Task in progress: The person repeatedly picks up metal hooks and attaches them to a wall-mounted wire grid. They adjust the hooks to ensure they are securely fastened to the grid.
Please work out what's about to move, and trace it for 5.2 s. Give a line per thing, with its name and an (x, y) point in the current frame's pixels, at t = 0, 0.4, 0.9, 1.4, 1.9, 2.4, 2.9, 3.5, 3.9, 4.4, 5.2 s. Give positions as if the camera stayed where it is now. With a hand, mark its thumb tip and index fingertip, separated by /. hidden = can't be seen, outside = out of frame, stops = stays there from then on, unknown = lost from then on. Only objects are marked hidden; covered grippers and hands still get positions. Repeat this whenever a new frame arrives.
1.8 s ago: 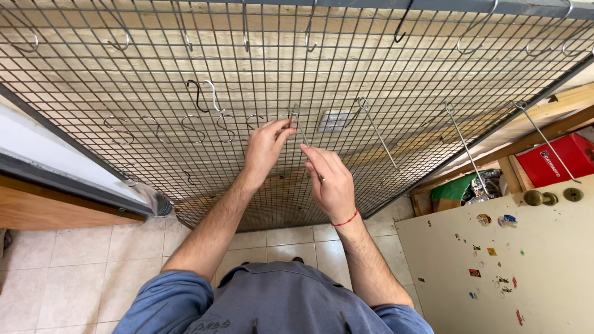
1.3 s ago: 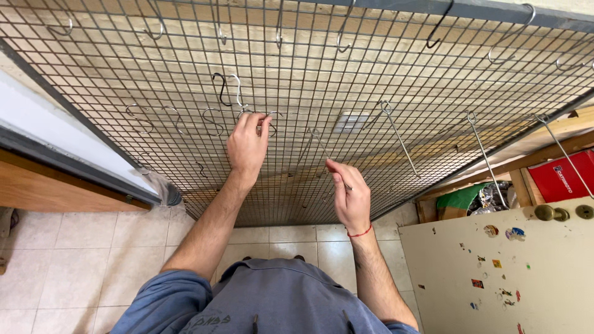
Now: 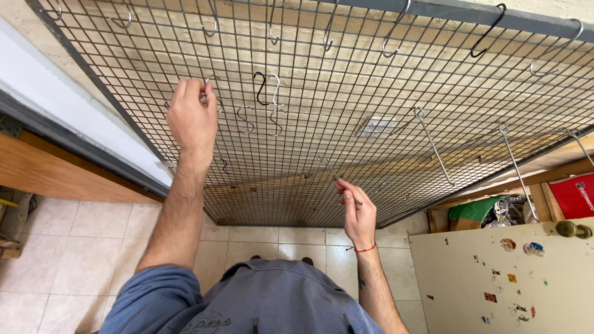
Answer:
long straight metal peg hook: (335, 174) (333, 174) (330, 173) (329, 175) (335, 169) (328, 145) (324, 132) (329, 134) (329, 140) (325, 140) (328, 135)
silver S-hook: (276, 122) (277, 124) (272, 114) (172, 96) (177, 90) stops
left hand: (211, 87)/(206, 92) (281, 120)/(272, 121) (273, 116)/(268, 119) (171, 85)/(164, 91) (204, 91)/(194, 95) (321, 130)/(320, 121) (320, 117)/(315, 119) (322, 118)/(313, 120) (321, 121)/(314, 119) (318, 114)/(319, 95) (324, 107)/(321, 89)
right hand: (348, 190)/(338, 181) (347, 189)/(337, 179) (343, 188)/(333, 179) (343, 189)/(333, 180) (348, 188)/(338, 175) (325, 166)/(325, 148) (319, 155)/(318, 139) (328, 159)/(325, 143) (327, 165)/(324, 148) (326, 172)/(322, 153) (327, 164)/(324, 147)

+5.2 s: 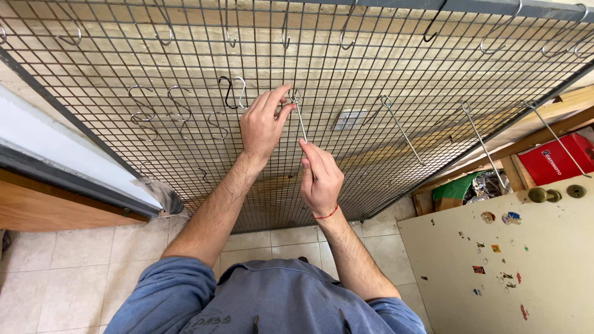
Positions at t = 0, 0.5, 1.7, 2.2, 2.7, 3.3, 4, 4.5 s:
long straight metal peg hook: (303, 130) (300, 131) (295, 133) (296, 138) (294, 139) (320, 135) (318, 134) (304, 141)
left hand: (296, 104)/(290, 85) (293, 109)/(289, 92) (291, 108)/(291, 91) (289, 110)/(290, 93) (282, 114)/(285, 98) (287, 96)/(283, 92) (289, 94)/(283, 101) (288, 100)/(285, 100)
right hand: (304, 159)/(300, 142) (300, 157)/(296, 140) (290, 157)/(288, 141) (311, 120)/(299, 118) (287, 105)/(285, 108) (306, 101)/(299, 106) (301, 99)/(295, 106) (299, 108)/(289, 116)

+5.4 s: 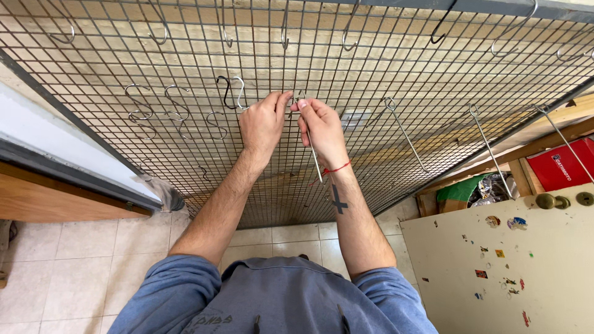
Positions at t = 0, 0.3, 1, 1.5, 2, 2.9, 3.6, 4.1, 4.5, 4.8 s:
long straight metal peg hook: (310, 142) (312, 140) (305, 138) (296, 139) stops
black S-hook: (226, 93) (226, 93) (226, 93) (226, 93) (226, 93) (226, 94) (224, 90) (216, 83) (250, 169) (262, 227)
white S-hook: (240, 93) (240, 93) (240, 93) (240, 93) (240, 93) (240, 93) (229, 86) (225, 88) (262, 160) (267, 225)
left hand: (289, 93)/(283, 100) (290, 92)/(284, 99) (287, 94)/(283, 100) (282, 96)/(284, 96) (289, 106)/(280, 95) (237, 98)/(233, 95) (231, 85)/(227, 86) (223, 84)/(220, 82) (260, 165)/(260, 166) (264, 232)/(263, 229)
right hand: (304, 102)/(291, 106) (303, 99)/(292, 103) (297, 102)/(288, 109) (291, 107)/(285, 114) (287, 162)/(278, 161) (324, 200)/(306, 209) (325, 278)/(321, 286) (324, 257)/(319, 261) (307, 236)/(303, 237) (275, 224)/(264, 210)

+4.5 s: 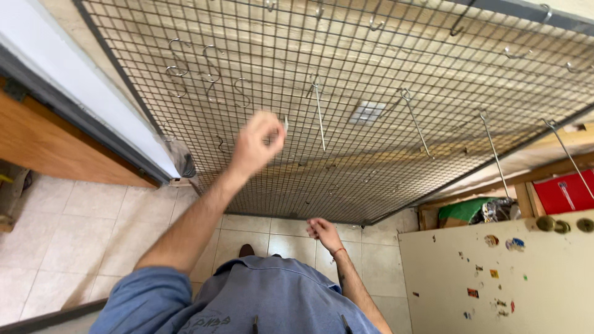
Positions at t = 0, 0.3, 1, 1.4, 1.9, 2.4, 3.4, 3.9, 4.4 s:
black S-hook: (271, 136) (272, 197) (242, 175) (239, 181) (234, 188) (238, 184) (239, 177) hidden hidden
white S-hook: (285, 128) (277, 195) (239, 168) (238, 170) (236, 172) (234, 173) (239, 162) (237, 166) (242, 168)
silver S-hook: (178, 58) (178, 58) (178, 58) (182, 58) (183, 53) (105, 51) (113, 51) stops
silver S-hook: (176, 81) (176, 81) (176, 81) (176, 81) (176, 81) (176, 81) (174, 80) (158, 74) (158, 60)
left hand: (282, 132)/(282, 132) (274, 200)/(273, 197) (223, 176)/(224, 178) (176, 59)/(175, 55) (181, 46)/(175, 42) (106, 43)/(101, 45) (180, 79)/(172, 71) (163, 73)/(158, 70) (172, 62)/(167, 65)
right hand: (310, 221)/(306, 221) (285, 194)/(276, 182) (242, 168)/(234, 170) (226, 167)/(219, 177) (236, 169)/(222, 172) (237, 165)/(223, 170) (234, 158)/(225, 158) (229, 163)/(223, 166) (233, 164)/(227, 167)

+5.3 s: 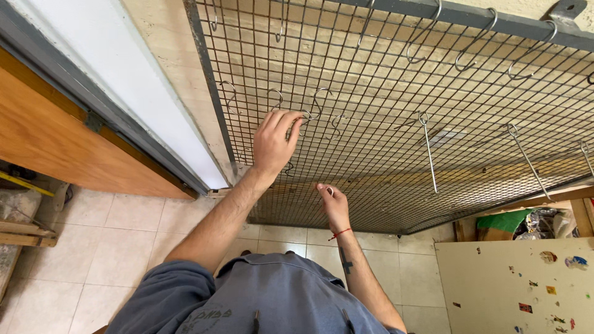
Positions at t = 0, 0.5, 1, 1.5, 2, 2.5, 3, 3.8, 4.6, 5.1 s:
white S-hook: (330, 191) (352, 141) (347, 130) (383, 139) (387, 149) (390, 131) (385, 132) (341, 198) (343, 200) (343, 193)
silver S-hook: (321, 103) (321, 103) (320, 102) (326, 110) (348, 128) (355, 117) stops
silver S-hook: (303, 122) (301, 123) (301, 123) (302, 123) (303, 123) (303, 123) (303, 123) (304, 123) (315, 110) (315, 109)
silver S-hook: (337, 128) (339, 124) (339, 124) (375, 118) (374, 136) (379, 121) stops
left hand: (300, 120)/(302, 114) (311, 117)/(309, 112) (319, 96)/(312, 95) (323, 112)/(321, 117) (348, 130)/(343, 136) (359, 115)/(352, 121) (363, 118)/(352, 123) (308, 119)/(306, 123) (319, 108)/(314, 112) (336, 201)/(336, 189)
right hand: (317, 185)/(314, 186) (338, 130)/(340, 127) (336, 121)/(338, 124) (375, 121)/(373, 121) (380, 133)/(378, 134) (383, 117)/(383, 120) (374, 118)/(379, 118) (332, 193)/(330, 191) (338, 198)/(333, 193) (335, 194)/(332, 177)

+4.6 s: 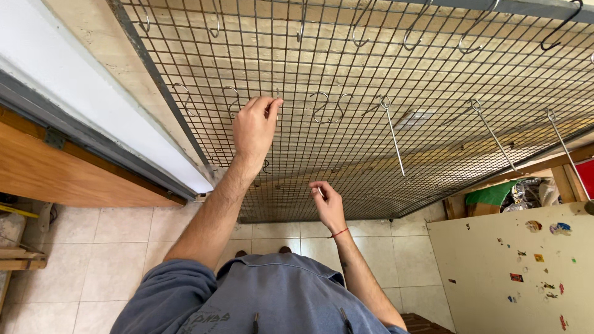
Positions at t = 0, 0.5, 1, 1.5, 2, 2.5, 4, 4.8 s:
black S-hook: hidden (312, 186) (315, 213) (305, 240) (283, 242) (260, 236) hidden (293, 158)
white S-hook: (320, 191) (317, 185) (321, 213) (330, 236) (306, 244) (312, 247) (271, 180) (314, 162)
left hand: (280, 101)/(276, 105) (309, 193)/(309, 181) (317, 206)/(320, 209) (306, 231)/(304, 234) (287, 238)/(284, 235) (267, 234)/(264, 233) (236, 155)/(236, 159) (298, 156)/(297, 158)
right hand: (315, 190)/(310, 186) (310, 187)/(305, 170) (316, 212)/(315, 198) (332, 234)/(327, 224) (306, 246)/(297, 237) (312, 245)/(305, 240) (275, 181)/(275, 179) (313, 162)/(314, 159)

